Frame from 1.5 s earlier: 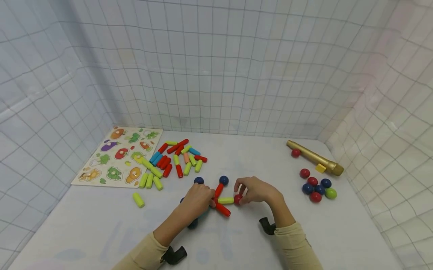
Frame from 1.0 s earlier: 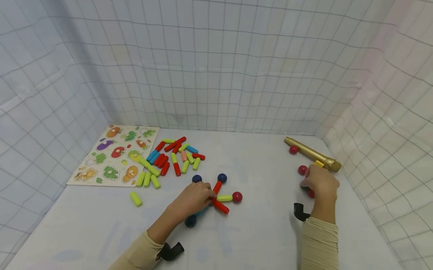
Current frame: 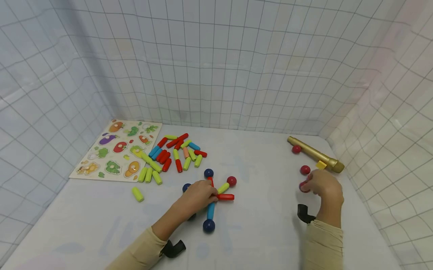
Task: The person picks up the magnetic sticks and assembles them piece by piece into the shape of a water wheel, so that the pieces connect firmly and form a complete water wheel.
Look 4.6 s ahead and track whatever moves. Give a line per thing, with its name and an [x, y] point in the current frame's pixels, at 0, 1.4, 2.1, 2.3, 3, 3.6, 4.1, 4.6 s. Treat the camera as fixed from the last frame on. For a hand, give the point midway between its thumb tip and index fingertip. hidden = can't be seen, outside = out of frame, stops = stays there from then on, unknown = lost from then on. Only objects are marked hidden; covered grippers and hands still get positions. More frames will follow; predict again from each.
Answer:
red magnetic ball: [304, 187] [239, 201] [237, 210] [236, 212] [242, 201] hidden hidden hidden
lime green magnetic stick: [138, 194] [138, 194] [138, 194] [138, 194] [138, 194] [140, 198] [165, 183] [195, 181]
left hand: [210, 200] [210, 198] [212, 199] [212, 199] [211, 198] [134, 196] [161, 187] [189, 179]
right hand: [294, 189] [227, 193] [227, 201] [227, 204] [227, 191] [207, 198] stops

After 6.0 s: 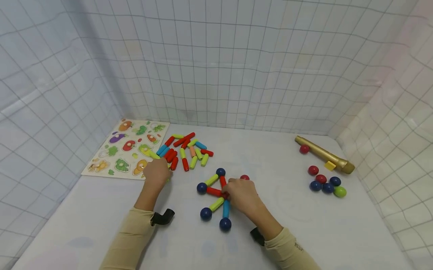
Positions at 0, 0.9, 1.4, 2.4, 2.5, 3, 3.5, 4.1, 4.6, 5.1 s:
red magnetic ball: [244, 178] hidden hidden hidden hidden hidden hidden hidden hidden [251, 215]
red magnetic ball: hidden [246, 217] [246, 217] [246, 217] [246, 217] [240, 220] [234, 222] stops
lime green magnetic stick: [212, 180] [227, 174] [227, 174] [228, 174] [227, 174] [240, 174] stops
lime green magnetic stick: hidden [202, 179] [205, 181] [209, 183] [209, 182] [218, 175] [224, 175] stops
red magnetic stick: [185, 165] [185, 165] [185, 165] hidden hidden hidden [201, 185] [207, 191] stops
lime green magnetic stick: [194, 162] [194, 162] [194, 162] [194, 162] [194, 162] [194, 162] [194, 162] [194, 162] [194, 162] [197, 172]
left hand: [162, 173] [197, 176] [200, 179] [184, 164] [183, 165] [177, 169] [194, 182] [203, 181] [205, 179] [190, 160]

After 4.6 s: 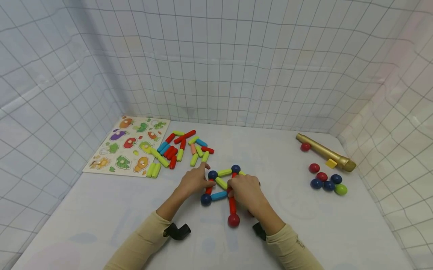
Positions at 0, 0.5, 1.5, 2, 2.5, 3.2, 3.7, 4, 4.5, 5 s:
red magnetic ball: hidden [252, 212] [229, 219] [230, 219] [230, 219] [229, 219] [222, 215] [212, 206] stops
red magnetic ball: [233, 221] [233, 221] [210, 208] [210, 207] [207, 203] [207, 202] [207, 193] [210, 181] stops
lime green magnetic stick: [242, 173] [242, 174] hidden hidden hidden hidden hidden [248, 210] stops
lime green magnetic stick: [225, 173] [225, 173] [240, 172] [240, 172] [240, 172] [242, 173] hidden hidden hidden hidden
red magnetic stick: [209, 189] [210, 187] [221, 173] [222, 172] [222, 173] [222, 173] [230, 171] [240, 170] stops
lime green magnetic stick: [194, 160] [198, 170] [205, 193] [208, 195] [208, 191] [210, 189] [213, 181] [220, 174] stops
lime green magnetic stick: [205, 157] [205, 157] [205, 157] [205, 157] [205, 157] [206, 158] [205, 165] [205, 170] [209, 195] [210, 194]
left hand: [206, 177] [191, 158] [196, 184] [201, 183] [202, 177] [199, 155] [200, 151] [198, 165] [203, 185] [205, 179]

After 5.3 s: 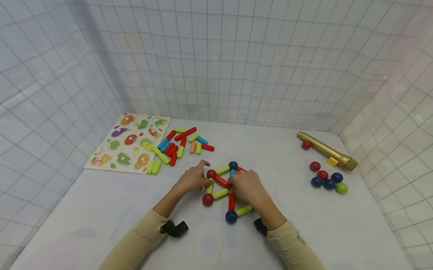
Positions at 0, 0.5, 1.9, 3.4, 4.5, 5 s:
red magnetic ball: [208, 200] [207, 196] [209, 177] [204, 178] hidden [200, 177]
red magnetic ball: [211, 175] [212, 173] [230, 166] [222, 163] [216, 160] [217, 162]
lime green magnetic stick: [244, 211] [242, 210] [222, 210] [222, 208] stops
lime green magnetic stick: hidden hidden [246, 210] [245, 202] [243, 198] [242, 198]
red magnetic stick: [241, 170] [242, 169] hidden [249, 180] [244, 177] [244, 177]
lime green magnetic stick: [223, 171] [224, 169] [238, 170] [233, 167] [230, 164] [228, 165]
lime green magnetic stick: [210, 188] [210, 183] [220, 172] [214, 171] hidden [209, 170]
lime green magnetic stick: [198, 148] [201, 146] [208, 192] [206, 190] [204, 194] [203, 190]
red magnetic stick: [173, 159] [173, 159] [173, 159] hidden [226, 174] [227, 179]
dark blue magnetic ball: [317, 181] [317, 181] [317, 181] [317, 181] [317, 181] [287, 176]
left hand: [205, 174] [196, 150] [205, 180] [172, 157] [221, 175] [197, 177]
right hand: [222, 190] [223, 189] [223, 189] [245, 190] [241, 188] [297, 171]

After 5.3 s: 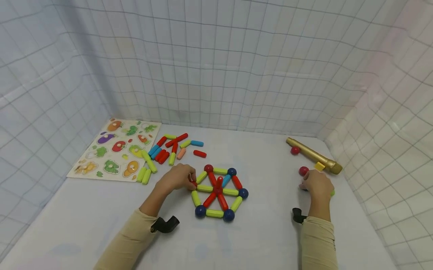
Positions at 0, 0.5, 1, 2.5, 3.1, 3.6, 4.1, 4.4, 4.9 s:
dark blue magnetic ball: [258, 178] [224, 172] [222, 176] [222, 177] stops
lime green magnetic stick: [172, 158] [172, 158] [172, 158] [218, 164] stops
pink magnetic stick: [181, 153] [181, 153] [181, 153] hidden [183, 152] [195, 152] [210, 161] [209, 163] [207, 167]
red magnetic ball: [309, 180] [309, 180] [309, 180] [309, 180] [309, 180] [309, 180] [309, 180] [309, 180] [297, 171]
left hand: [188, 186] [190, 189] [184, 175] [212, 159] [177, 146] [192, 155] [205, 163] [205, 167] [202, 171]
right hand: [294, 183] [221, 172] [214, 177] [216, 178] [216, 177] [216, 176] [217, 176] [219, 176] [292, 169]

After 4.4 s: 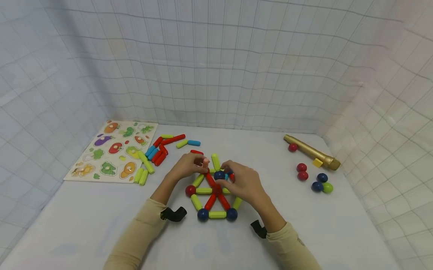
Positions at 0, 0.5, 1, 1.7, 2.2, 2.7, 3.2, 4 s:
red magnetic ball: [302, 176] [292, 168] [283, 161] [205, 152] [204, 158] [208, 155] stops
red magnetic stick: [160, 160] [160, 160] [160, 160] [160, 160] [160, 160] [160, 160] [174, 162] [200, 166]
left hand: [202, 166] [199, 171] [200, 169] [200, 169] [199, 169] [201, 167] [162, 158] [189, 166]
right hand: [215, 175] [290, 166] [271, 162] [198, 152] [195, 157] [210, 179] stops

